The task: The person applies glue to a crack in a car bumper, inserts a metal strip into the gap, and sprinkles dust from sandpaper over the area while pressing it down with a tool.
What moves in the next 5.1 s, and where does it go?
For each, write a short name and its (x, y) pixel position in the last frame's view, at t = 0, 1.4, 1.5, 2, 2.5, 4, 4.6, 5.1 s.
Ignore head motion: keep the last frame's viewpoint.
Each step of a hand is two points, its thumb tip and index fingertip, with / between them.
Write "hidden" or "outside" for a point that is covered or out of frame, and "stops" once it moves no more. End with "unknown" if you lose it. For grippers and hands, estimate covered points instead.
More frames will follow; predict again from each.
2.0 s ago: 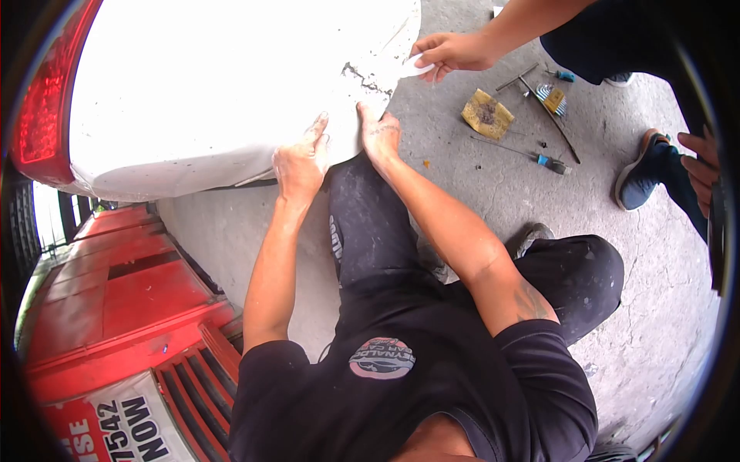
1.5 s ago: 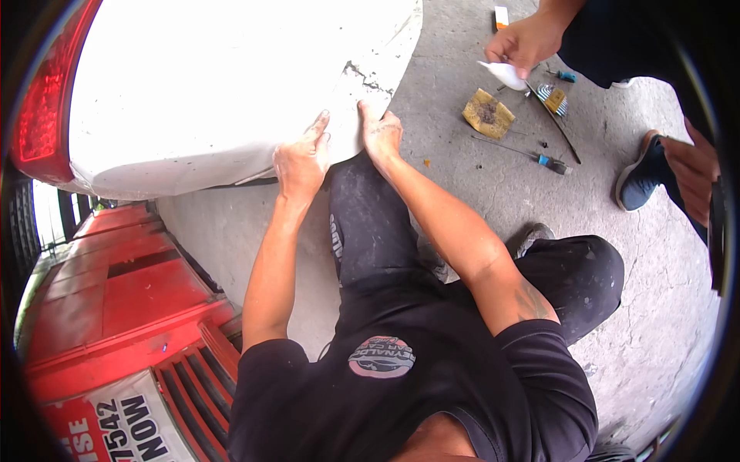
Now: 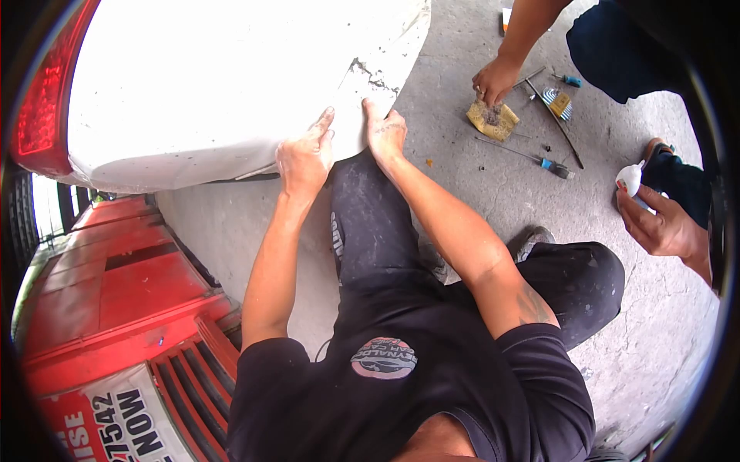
small dark fragment: (481, 169) (481, 169) (481, 169) (481, 169) (481, 169) (481, 169) (473, 171) (385, 80)
right hand: (367, 99)/(379, 110) (377, 107)/(387, 115) (385, 109)/(394, 115) (362, 93)/(366, 70) (368, 95)/(372, 70) (496, 166)/(496, 161) (469, 171)/(470, 170) (385, 76)/(382, 75)

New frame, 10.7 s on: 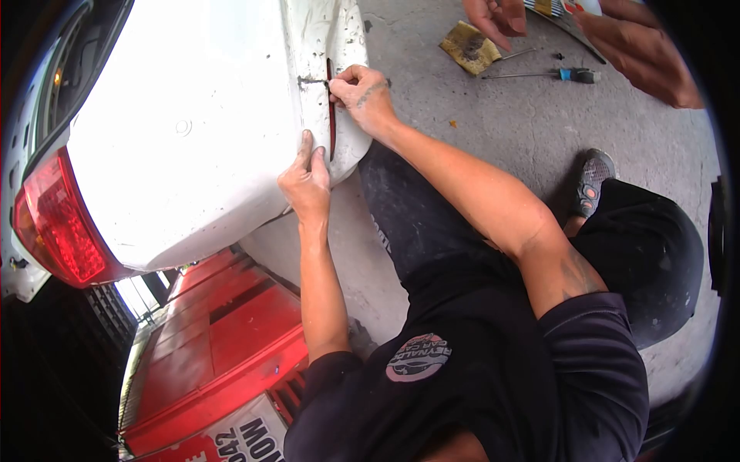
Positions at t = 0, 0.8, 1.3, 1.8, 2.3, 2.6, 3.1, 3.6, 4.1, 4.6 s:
right hand: (330, 80)/(331, 82) (328, 82)/(329, 81) (328, 81)/(328, 80) (330, 81)/(328, 82) (329, 82)/(328, 83) (329, 82)/(329, 85) (327, 78)/(327, 83) (324, 80)/(327, 84) (330, 92)/(327, 88) (341, 97)/(325, 83)

